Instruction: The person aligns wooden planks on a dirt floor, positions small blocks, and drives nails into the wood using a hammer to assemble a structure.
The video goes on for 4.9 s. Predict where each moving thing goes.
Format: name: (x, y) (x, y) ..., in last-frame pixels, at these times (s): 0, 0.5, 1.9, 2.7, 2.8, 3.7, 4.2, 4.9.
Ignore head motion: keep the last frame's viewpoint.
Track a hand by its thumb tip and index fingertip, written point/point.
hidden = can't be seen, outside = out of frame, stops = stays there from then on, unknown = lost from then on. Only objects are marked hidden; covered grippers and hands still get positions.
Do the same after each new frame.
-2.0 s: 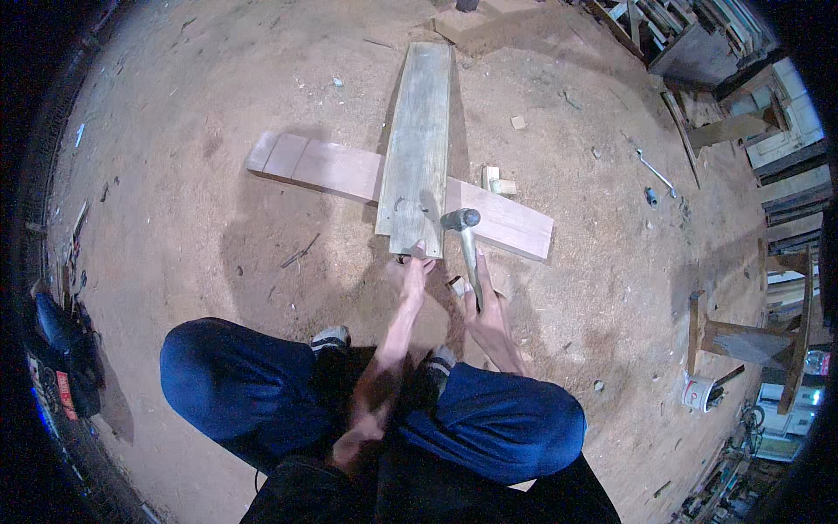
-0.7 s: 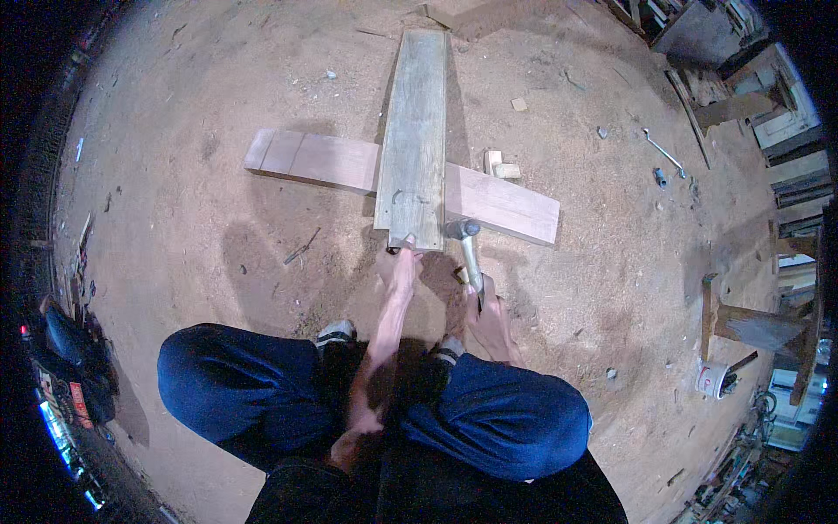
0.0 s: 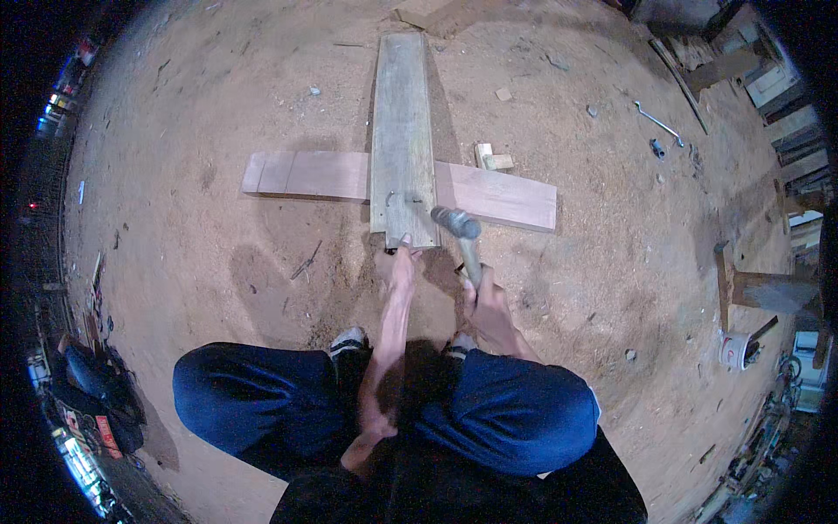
weathered grey plank with nailed block: (403, 138) (396, 135) (382, 154) (422, 173) (430, 176) (433, 190) (452, 212) (422, 206)
ball-peen hammer with wooden handle: (469, 254) (474, 256) (487, 297) stops
left hand: (407, 232)/(403, 230) (389, 233)/(389, 231) (346, 237)/(350, 235) (381, 140)/(376, 121) (421, 139)/(429, 122) (435, 233)/(438, 224) (424, 263)/(427, 254) (314, 270)/(325, 254)
right hand: (467, 279)/(476, 261) (473, 288)/(480, 275) (461, 285)/(475, 265) (453, 260)/(458, 236) (461, 262)/(467, 238) (359, 339)/(368, 329) (353, 349)/(351, 334) (481, 236)/(460, 175)

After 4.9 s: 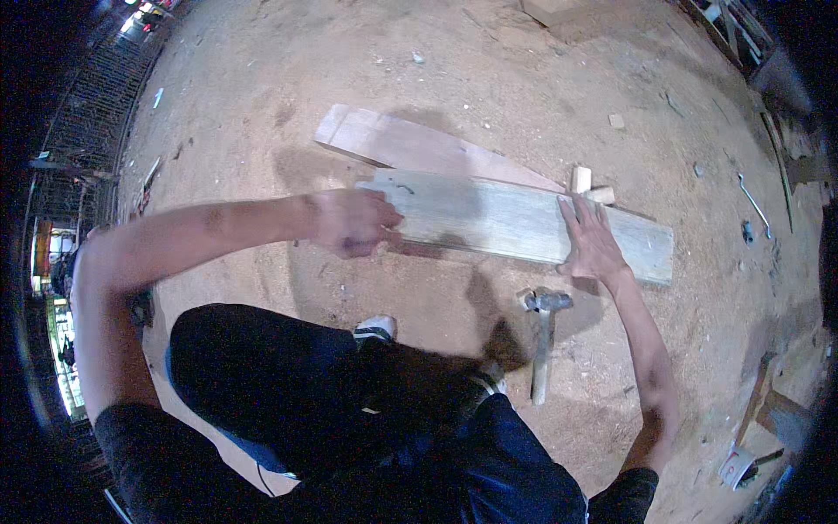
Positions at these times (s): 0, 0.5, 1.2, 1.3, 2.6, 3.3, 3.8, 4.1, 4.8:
weathered grey plank with nailed block: (511, 220) (496, 224) (470, 218) (469, 216) (470, 209) (476, 199) (475, 189) (463, 194) (478, 174)
small oblong wooden block: (507, 242) (507, 242) (507, 242) (507, 242) (507, 242) (507, 242) (490, 256) (455, 318) (382, 264)
left hand: (371, 250)/(389, 236) (378, 206)/(376, 215) (355, 192)/(362, 196) (357, 183)/(363, 188) (370, 178)/(372, 185) (377, 164)/(377, 176) (364, 161)/(372, 167) (360, 170)/(361, 152) (348, 145)/(368, 155)
right hand: (560, 272)/(560, 198) (563, 286)/(567, 208) (550, 287)/(558, 207) (555, 287)/(564, 205) (549, 273)/(552, 209) (527, 268)/(542, 251) (518, 272)/(525, 257) (510, 330)/(501, 312) (442, 269)/(442, 246)

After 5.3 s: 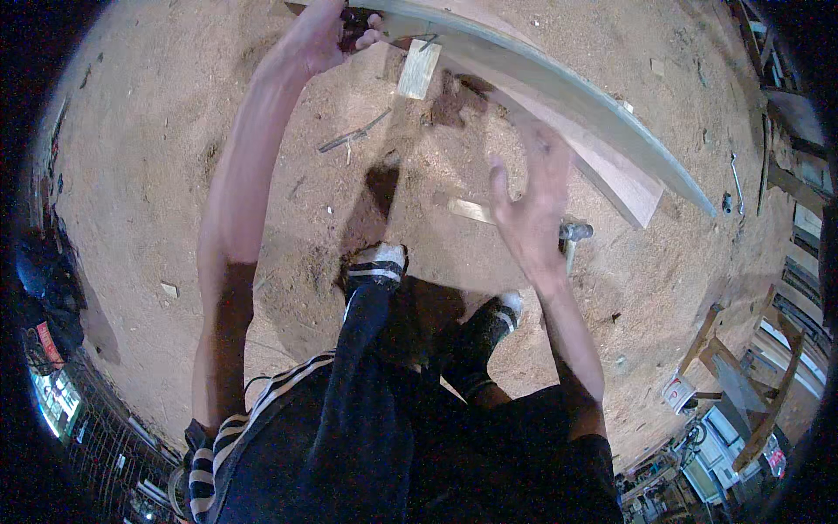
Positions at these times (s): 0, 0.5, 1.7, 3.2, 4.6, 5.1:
weathered grey plank with nailed block: (557, 81) (546, 67) (558, 75) (585, 79) (539, 54) (551, 50)
ball-peen hammer with wooden handle: (570, 255) (570, 255) (570, 255) (581, 279) outside outside
left hand: outside/(364, 5) outside outside outside outside outside
right hand: (501, 157)/(524, 121) (564, 80)/(584, 69) (561, 64)/(587, 56) (556, 241)/(596, 216) (510, 58)/outside (505, 58)/outside

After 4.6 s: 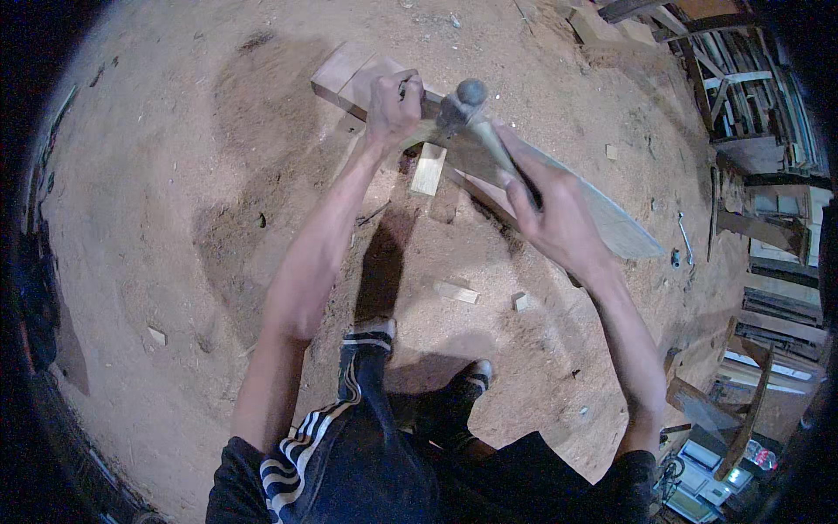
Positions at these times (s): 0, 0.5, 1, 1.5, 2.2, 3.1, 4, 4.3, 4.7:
weathered grey plank with nailed block: (524, 168) (533, 164) (524, 161) (540, 174) (528, 166) (537, 193) (536, 204) (532, 200) (540, 193)
ball-peen hammer with wooden handle: (487, 138) (471, 146) (493, 102) (499, 131) (516, 113) (487, 245) (492, 258) (482, 259) (434, 257)
left hand: (415, 78)/(416, 94) (421, 78)/(415, 100) (421, 82)/(418, 99) (427, 83)/(423, 99) (427, 91)/(424, 104) (406, 114)/(400, 127) (388, 123)/(387, 126) (380, 112)/(383, 129) (407, 115)/(406, 121)
right hand: (510, 185)/(500, 132) (507, 185)/(483, 130) (514, 166)/(505, 98) (512, 179)/(503, 116) (523, 183)/(525, 110) (475, 265)/(490, 235) (477, 263)/(481, 250) (464, 261)/(470, 247) (418, 275)/(446, 241)

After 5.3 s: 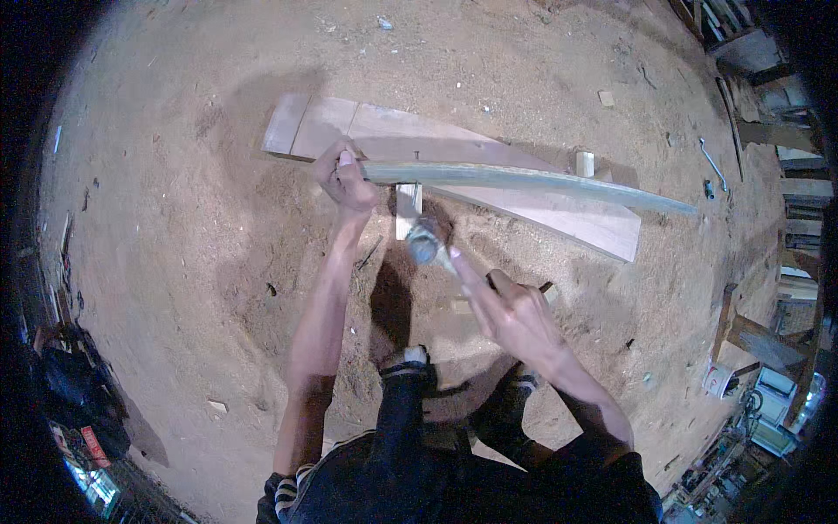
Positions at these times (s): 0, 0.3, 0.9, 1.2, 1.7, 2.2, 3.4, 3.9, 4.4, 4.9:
weathered grey plank with nailed block: (521, 178) (528, 185) (528, 184) (516, 181) (545, 203) (539, 201) (541, 181) (592, 183) (577, 204) (575, 191)
ball-peen hammer with wooden handle: (449, 265) (424, 253) (430, 270) (419, 274) (426, 275) (408, 283) (462, 295) (509, 285) (497, 275) (495, 266)
left hand: (356, 152)/(364, 164) (351, 156)/(361, 169) (370, 160)/(364, 167) (371, 159)/(367, 162) (386, 182)/(380, 174) (390, 194)/(379, 184) (403, 160)/(400, 161) (444, 166)/(441, 140) (425, 205)/(451, 161) (425, 175)/(451, 159)
right hand: (480, 293)/(462, 249) (463, 289)/(430, 239) (469, 311)/(434, 262) (478, 296)/(416, 265) (443, 293)/(398, 254) (437, 299)/(403, 263) (499, 320)/(470, 276) (502, 300)/(519, 268) (489, 290)/(505, 259) (490, 274)/(502, 244)

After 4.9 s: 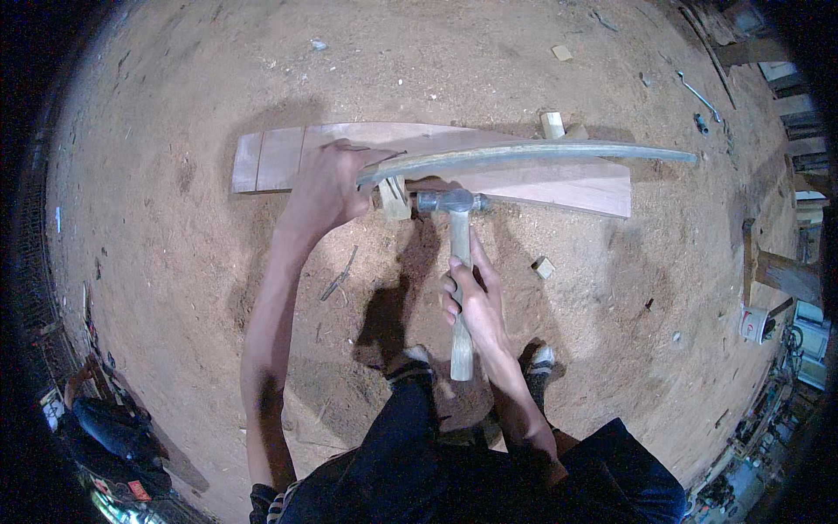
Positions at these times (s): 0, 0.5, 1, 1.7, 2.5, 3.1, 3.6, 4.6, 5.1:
weathered grey plank with nailed block: (526, 152) (530, 153) (522, 143) (512, 135) (540, 125) (532, 123) (508, 133) (523, 141) (515, 143)
ball-peen hammer with wooden handle: (460, 252) (466, 247) (452, 246) (427, 250) (467, 241) (471, 248) (475, 251) (451, 253) (428, 273)
left hand: (365, 178)/(387, 155) (376, 179)/(396, 155) (355, 170)/(376, 145) (338, 172)/(354, 147) (361, 164)/(377, 142) (355, 162)/(374, 141) (349, 180)/(358, 131) (377, 192)/(381, 155) (366, 192)/(382, 154)
right hand: (454, 261)/(466, 227) (467, 252)/(475, 223) (450, 250)/(462, 222) (423, 261)/(431, 229) (454, 250)/(456, 227) (467, 253)/(469, 231) (464, 264)/(476, 239) (482, 251)/(450, 246) (465, 287)/(425, 268)

